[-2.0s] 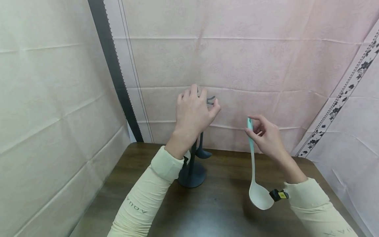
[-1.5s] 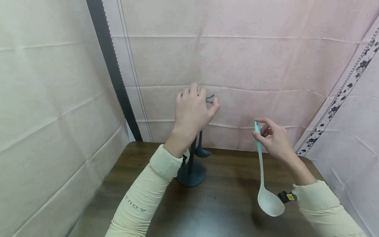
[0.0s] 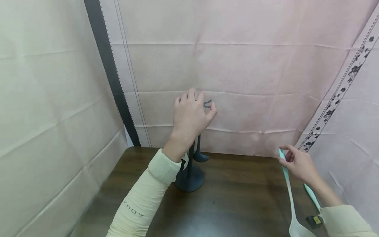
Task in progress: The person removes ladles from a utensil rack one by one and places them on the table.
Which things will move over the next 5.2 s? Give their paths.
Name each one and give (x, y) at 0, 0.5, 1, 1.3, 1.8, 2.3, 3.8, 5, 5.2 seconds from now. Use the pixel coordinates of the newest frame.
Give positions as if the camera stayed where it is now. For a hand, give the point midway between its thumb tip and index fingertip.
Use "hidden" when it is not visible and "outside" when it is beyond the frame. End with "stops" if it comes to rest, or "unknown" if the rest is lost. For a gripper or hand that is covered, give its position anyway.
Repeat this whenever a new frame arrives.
white ladle with mint handle: (292, 203) (295, 206) (295, 206) (295, 208) (296, 211) stops
right hand: (278, 154) (280, 165) (280, 171) (280, 175) (280, 180) (278, 186) (278, 189) (265, 160) (265, 159)

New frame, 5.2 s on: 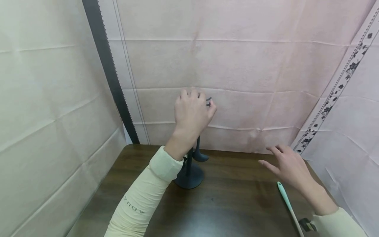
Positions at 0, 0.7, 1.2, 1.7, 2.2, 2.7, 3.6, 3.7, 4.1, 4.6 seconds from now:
dark ladle with mint handle: (198, 145) (198, 145) (198, 145) (198, 145) (198, 145) (198, 145) (198, 145) (198, 145) (193, 137) (197, 137)
dark rotating utensil rack: (189, 157) (189, 156) (188, 150) (189, 149) (189, 151) (189, 156) (190, 146) stops
left hand: (204, 102) (202, 102) (199, 100) (199, 101) (202, 99) (200, 98) (198, 96) (198, 96) (199, 98) (201, 97)
right hand: (262, 156) (257, 149) (251, 143) (245, 137) (229, 126) (219, 119) (205, 111) (203, 109) (199, 105) (198, 106)

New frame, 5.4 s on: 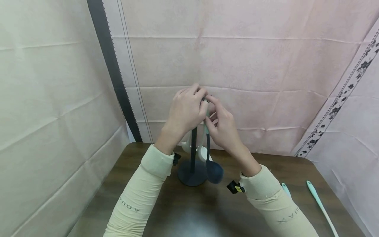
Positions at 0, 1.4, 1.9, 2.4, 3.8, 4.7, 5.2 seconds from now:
dark ladle with mint handle: (208, 145) (207, 145) (204, 143) (206, 145) (228, 151) (236, 160) (239, 165)
right hand: (203, 107) (203, 107) (203, 105) (206, 104) (228, 113) (235, 120) (237, 124)

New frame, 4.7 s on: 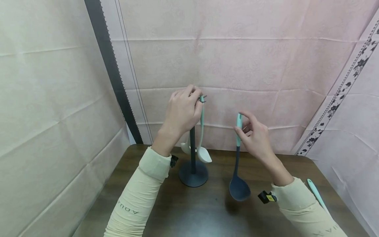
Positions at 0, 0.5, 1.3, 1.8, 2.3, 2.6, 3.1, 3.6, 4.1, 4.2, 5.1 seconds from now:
dark ladle with mint handle: (237, 160) (240, 165) (246, 172) (254, 178) (260, 186) (264, 190) (270, 195) (275, 200) (275, 202) (276, 202) (276, 205)
right hand: (235, 120) (237, 124) (242, 130) (248, 134) (253, 140) (256, 144) (261, 151) (263, 159) (262, 164) (262, 165) (262, 175)

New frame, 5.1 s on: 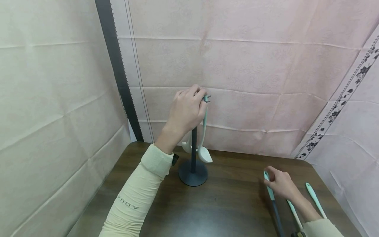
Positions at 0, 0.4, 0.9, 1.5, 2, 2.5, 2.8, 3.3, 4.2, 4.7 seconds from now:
right hand: (262, 176) (261, 181) (260, 186) (260, 188) (259, 188) (259, 188) (259, 187) (259, 187) (259, 187) (258, 173)

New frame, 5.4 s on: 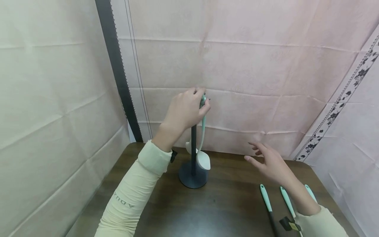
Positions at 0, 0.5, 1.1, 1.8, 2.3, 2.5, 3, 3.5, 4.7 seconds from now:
right hand: (245, 149) (238, 132) (225, 116) (202, 108) (197, 106) stops

